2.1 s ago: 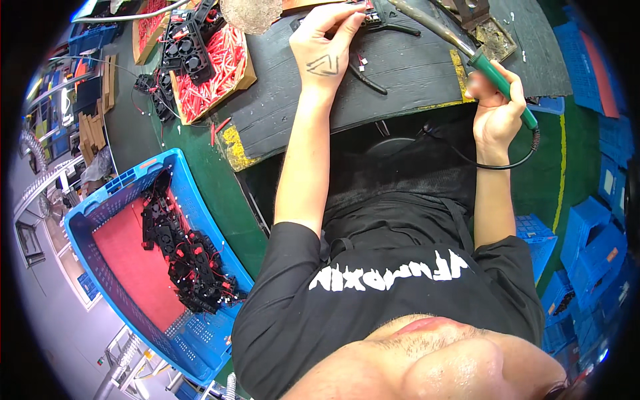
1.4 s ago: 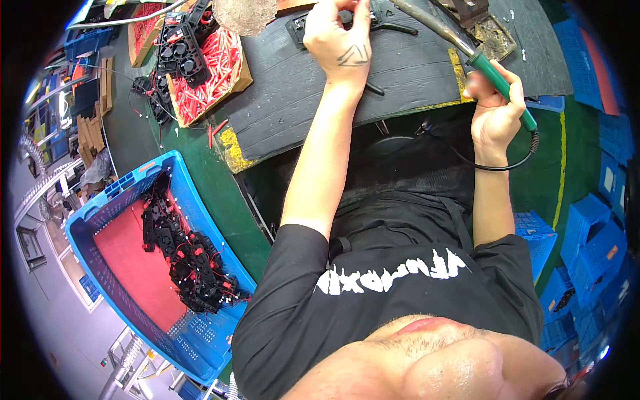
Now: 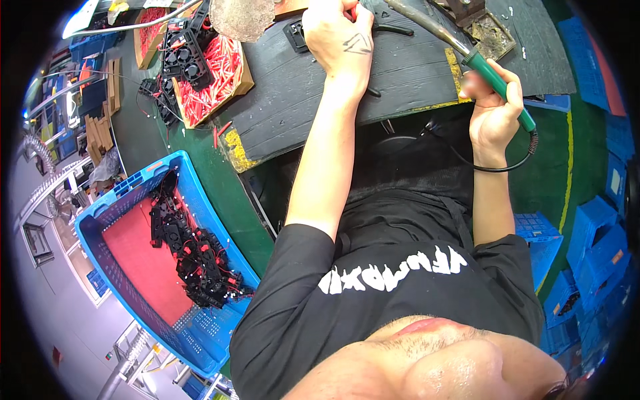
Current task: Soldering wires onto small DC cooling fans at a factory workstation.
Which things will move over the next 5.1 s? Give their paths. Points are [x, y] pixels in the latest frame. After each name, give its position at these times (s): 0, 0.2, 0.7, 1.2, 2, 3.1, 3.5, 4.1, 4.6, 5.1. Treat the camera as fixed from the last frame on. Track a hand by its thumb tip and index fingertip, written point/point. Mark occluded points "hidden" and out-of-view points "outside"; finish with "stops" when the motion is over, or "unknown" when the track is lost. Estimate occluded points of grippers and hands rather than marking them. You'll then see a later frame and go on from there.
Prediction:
green-handled soldering iron: [467, 53] [466, 53] [467, 54] [467, 53] [466, 53] [471, 54] [477, 52] [477, 46] [494, 35] [493, 24]
length of silver solder wire: hidden hidden hidden hidden hidden [165, 105] [165, 105] [173, 119] [155, 101] [233, 40]
left hand: [362, 3]/[357, 2] [359, 4]/[354, 4] [360, 6]/[353, 1] [360, 7]/[353, 2] [361, 4]/[355, 3] [295, 53]/[293, 38] [200, 127]/[199, 115] [206, 132]/[202, 127] [226, 80]/[216, 74] [322, 25]/[330, 5]
right hand: [515, 82]/[487, 60] [514, 82]/[485, 60] [514, 84]/[486, 62] [514, 84]/[487, 62] [515, 84]/[487, 62] [518, 83]/[491, 62] [522, 83]/[498, 62] [522, 78]/[497, 56] [554, 64]/[520, 41] [554, 32]/[519, 18]

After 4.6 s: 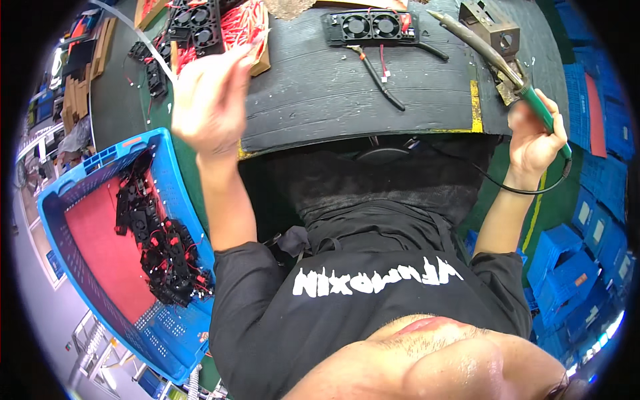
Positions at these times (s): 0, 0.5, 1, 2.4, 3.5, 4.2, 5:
green-handled soldering iron: [513, 78] [514, 68] [509, 61] [506, 61] [512, 58] [511, 67] [508, 63]
length of silver solder wire: [160, 60] [268, 13] [270, 17] [273, 19] [277, 16] [267, 32] [274, 30]
left hand: [248, 55]/[242, 46] [364, 26]/[381, 10] [361, 26]/[378, 10] [375, 21]/[383, 10] [380, 1]/outside [387, 40]/[392, 23] [404, 44]/[405, 29]
right hand: [559, 115]/[536, 91] [569, 90]/[541, 71] [569, 82]/[537, 63] [563, 78]/[533, 61] [569, 81]/[539, 61] [567, 99]/[539, 74] [564, 95]/[535, 70]

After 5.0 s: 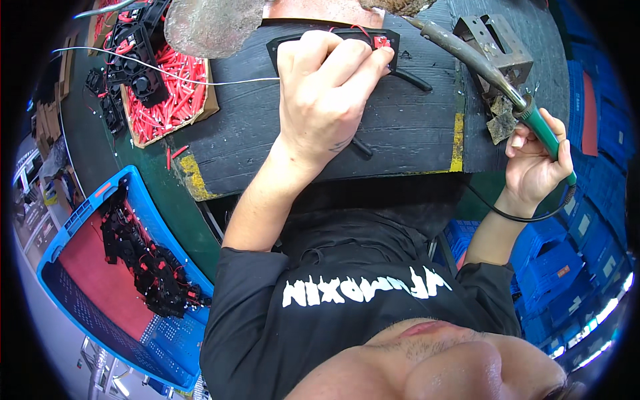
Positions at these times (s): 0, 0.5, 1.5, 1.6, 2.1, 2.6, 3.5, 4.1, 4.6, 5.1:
length of silver solder wire: [210, 83] [212, 81] [213, 79] [213, 78] [213, 80] [209, 80] [191, 72] [213, 60] [216, 60] [219, 59]
left hand: [381, 73]/[383, 56] [379, 76]/[384, 58] [375, 66]/[382, 51] [374, 65]/[381, 50] [377, 67]/[384, 52] [385, 60]/[376, 52] [253, 90]/[259, 69] [314, 49]/[325, 29] [333, 58]/[339, 38] [326, 51]/[340, 35]

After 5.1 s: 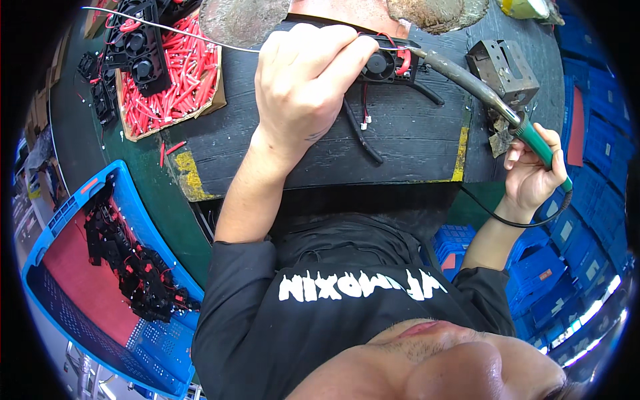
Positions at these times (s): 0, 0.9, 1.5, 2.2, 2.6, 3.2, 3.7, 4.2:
left hand: [350, 55]/[369, 41] [356, 58]/[365, 39] [361, 61]/[370, 40] [361, 59]/[367, 40] [358, 58]/[375, 40] [370, 59]/[379, 31] [370, 56]/[386, 40] [359, 53]/[377, 36]

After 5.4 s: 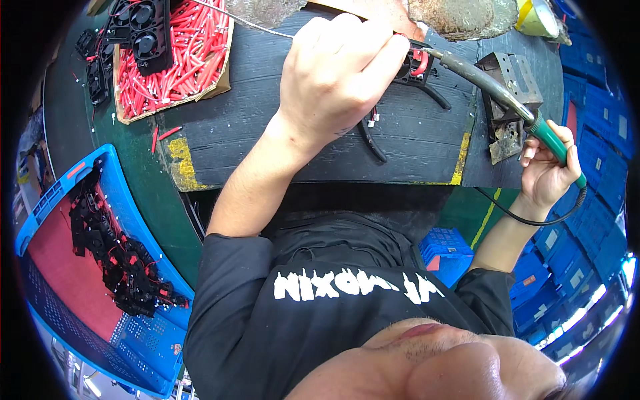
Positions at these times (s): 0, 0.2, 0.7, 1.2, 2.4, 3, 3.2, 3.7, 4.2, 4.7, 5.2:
green-handled soldering iron: [520, 110] [519, 110] [515, 110] [512, 115] [501, 188] [493, 209] [488, 211] [480, 211] [480, 213] [479, 209] [485, 206]
black dual-fan assembly with red wires: [405, 66] [405, 66] [405, 66] [405, 66] [387, 63] [359, 177] [342, 185] [340, 205] [346, 234] [339, 207] [332, 186]
length of silver solder wire: [266, 30] [259, 30] [261, 27] [268, 27] [99, 100] stops
left hand: [400, 50]/[415, 38] [397, 47]/[411, 35] [377, 52]/[391, 38] [363, 41]/[384, 31] [360, 68]/[392, 33] [323, 180]/[358, 140] [310, 186]/[345, 153] [321, 212]/[350, 165] [310, 234]/[350, 225] unknown

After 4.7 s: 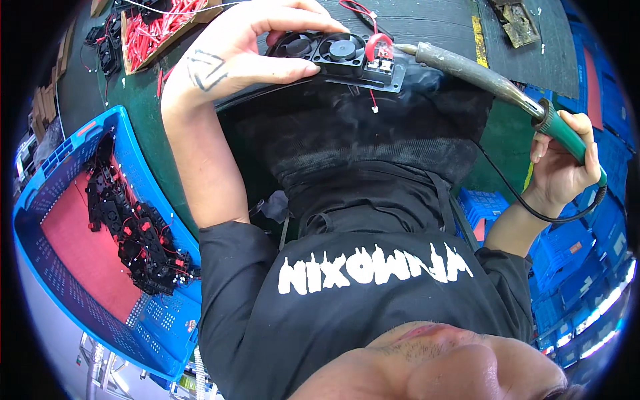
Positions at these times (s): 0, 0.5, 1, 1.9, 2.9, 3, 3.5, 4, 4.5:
green-handled soldering iron: [520, 100] [525, 95] [509, 63] [477, 2] outside outside outside outside outside
black dual-fan assembly with red wires: [334, 52] [330, 50] [345, 46] [119, 41] hidden hidden outside stops
black dual-fan assembly with red wires: hidden hidden hidden hidden hidden hidden hidden [148, 229] [123, 229]
right hand: [596, 149]/[563, 111] [596, 147]/[565, 108] [559, 104]/[536, 76] [537, 44]/[502, 17] [529, 42]/[496, 10] [531, 43]/[498, 11] [528, 36]/[498, 6] [538, 41]/[508, 10] [540, 37]/[508, 6]

